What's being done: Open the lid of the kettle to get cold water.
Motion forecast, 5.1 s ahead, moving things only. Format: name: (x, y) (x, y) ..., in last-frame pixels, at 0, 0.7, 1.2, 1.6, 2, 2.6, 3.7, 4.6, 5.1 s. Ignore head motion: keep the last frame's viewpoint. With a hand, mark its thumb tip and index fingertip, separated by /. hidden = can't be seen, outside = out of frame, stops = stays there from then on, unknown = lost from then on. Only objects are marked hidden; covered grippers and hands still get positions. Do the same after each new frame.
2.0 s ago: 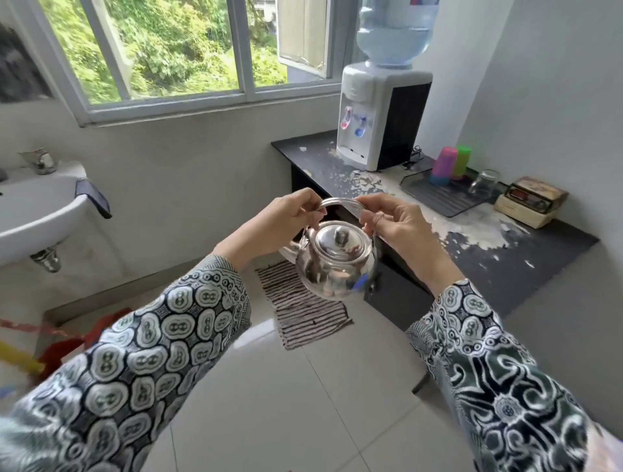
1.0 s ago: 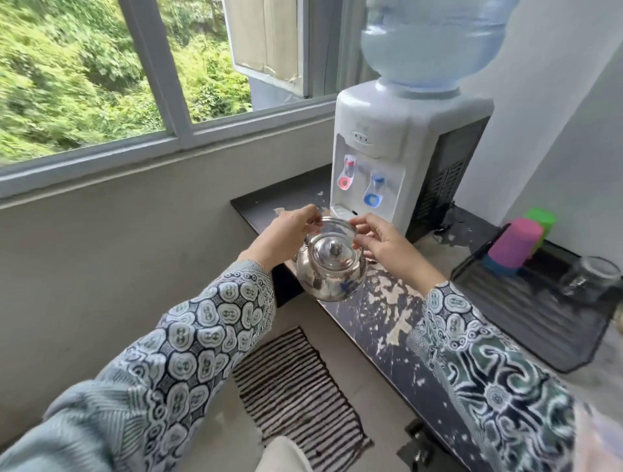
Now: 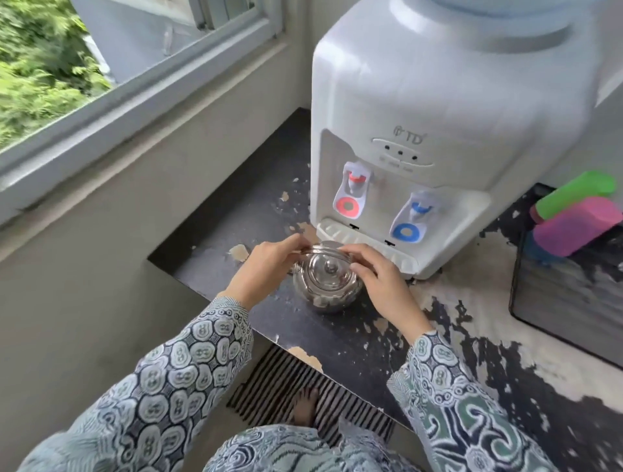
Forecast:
steel kettle: (327, 280) (323, 280) (324, 278) (324, 284) (325, 282) (324, 280) (330, 278) (375, 270) (391, 263)
steel kettle lid: (329, 270) (325, 265) (325, 265) (326, 264) (327, 264) (331, 263) (386, 313) (393, 320) (393, 320)
left hand: (302, 253)/(306, 246) (290, 289)/(304, 269) (309, 287)/(311, 262) (338, 291)/(318, 241) (340, 290)/(318, 241) (339, 290)/(316, 237) (338, 317)/(320, 243) (373, 307)/(368, 239) (394, 290)/(381, 231)
right hand: (350, 266)/(336, 251) (338, 298)/(327, 289) (323, 291)/(322, 286) (315, 263)/(329, 255) (318, 255)/(328, 262) (321, 253)/(336, 267) (367, 301)/(375, 287) (392, 284)/(405, 266) (391, 274)/(420, 252)

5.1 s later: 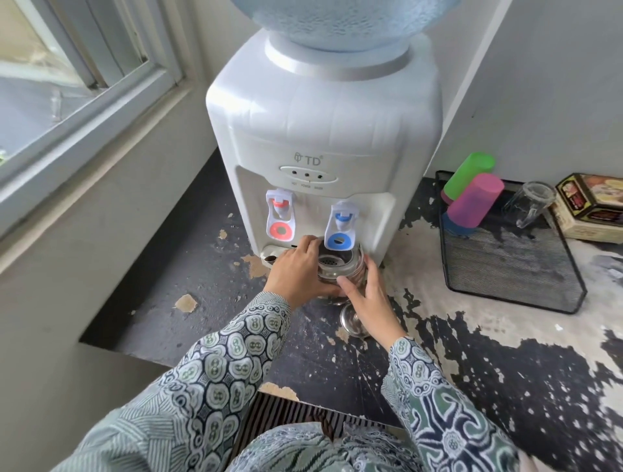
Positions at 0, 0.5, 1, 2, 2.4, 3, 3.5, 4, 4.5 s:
left hand: (346, 291)/(320, 238) (331, 304)/(317, 238) (328, 305)/(318, 235) (338, 302)/(322, 230) (336, 299)/(320, 230) (355, 293)/(323, 232) stops
right hand: (338, 278)/(360, 249) (340, 270)/(355, 250) (346, 248)/(348, 259) (356, 263)/(363, 252) (361, 263)/(362, 250) stops

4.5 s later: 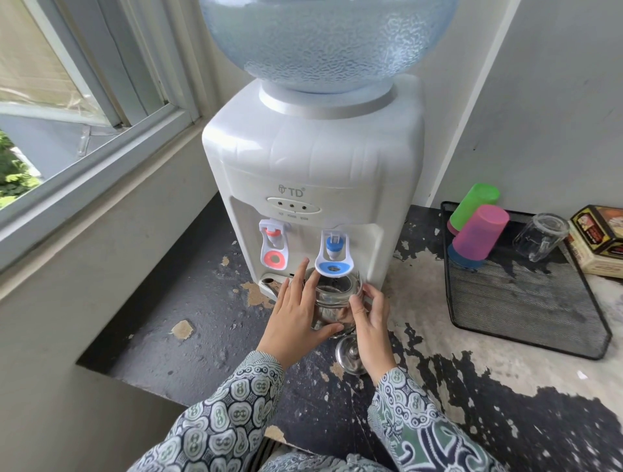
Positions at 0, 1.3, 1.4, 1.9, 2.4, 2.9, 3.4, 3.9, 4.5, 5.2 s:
steel kettle: (333, 303) (335, 305) (334, 305) (332, 309) (331, 304) (324, 301) (309, 334) (308, 339) (311, 344) (302, 347)
steel kettle lid: (351, 355) (351, 355) (351, 355) (351, 355) (351, 355) (351, 355) (351, 355) (355, 351) (360, 354) (306, 331)
blue dispenser tap lever: (334, 267) (332, 268) (331, 268) (335, 284) (333, 269) stops
left hand: (346, 326)/(317, 265) (347, 326)/(322, 266) (347, 325)/(321, 266) (348, 327)/(321, 265) (345, 323)/(317, 265) (331, 341)/(309, 271) (313, 373)/(291, 310) (307, 378)/(286, 315) (314, 385)/(292, 321) (313, 385)/(285, 316)
right hand: (351, 299)/(356, 285) (341, 265)/(340, 265) (340, 267)/(342, 268) (343, 286)/(348, 289) (346, 288)/(350, 284) (337, 304)/(353, 296) (325, 346)/(339, 329) (359, 345)/(361, 328) (357, 360)/(360, 345) (304, 339)/(307, 321)

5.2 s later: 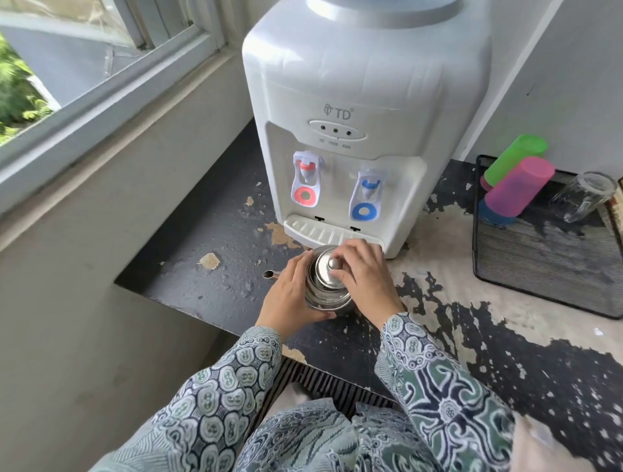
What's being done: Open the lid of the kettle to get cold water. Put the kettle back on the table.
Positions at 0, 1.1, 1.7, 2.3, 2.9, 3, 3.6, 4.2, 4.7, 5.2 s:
steel kettle: (328, 282) (331, 280) (335, 281) (330, 282) (393, 336) (454, 378) hidden hidden hidden hidden
steel kettle lid: (333, 268) (335, 269) (336, 269) (332, 271) (404, 320) (472, 362) hidden hidden hidden hidden
left hand: (337, 317)/(313, 253) (339, 317)/(321, 252) (338, 315)/(324, 251) (326, 263)/(310, 272) (405, 293)/(399, 291) (467, 327)/(451, 323) unknown
right hand: (332, 275)/(335, 258) (327, 280)/(332, 263) (326, 274)/(331, 263) (347, 251)/(350, 269) (456, 301)/(433, 317) (528, 345)/(496, 363) unknown

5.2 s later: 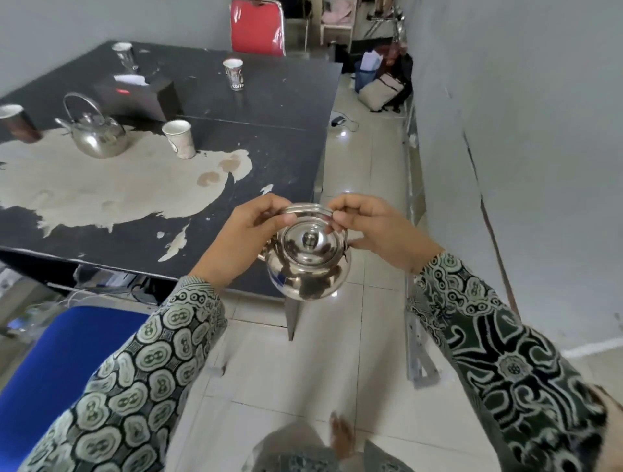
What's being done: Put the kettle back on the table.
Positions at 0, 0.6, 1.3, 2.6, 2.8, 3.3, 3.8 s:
steel kettle: (308, 259) (302, 117) (257, 30) (200, 50) (196, 54) (189, 56) (186, 55)
steel kettle lid: (310, 241) (298, 105) (253, 19) (197, 47) (192, 51) (184, 51) (181, 51)
left hand: (292, 217)/(297, 219) (273, 81)/(276, 74) (260, 36)/(243, 8) (212, 77)/(196, 57) (209, 78)/(200, 57) (204, 80)/(192, 57) (197, 76)/(188, 58)
right hand: (330, 219)/(324, 222) (311, 87)/(300, 80) outside (199, 42)/(194, 40) (195, 45)/(189, 44) (187, 45)/(181, 44) (183, 45)/(176, 44)

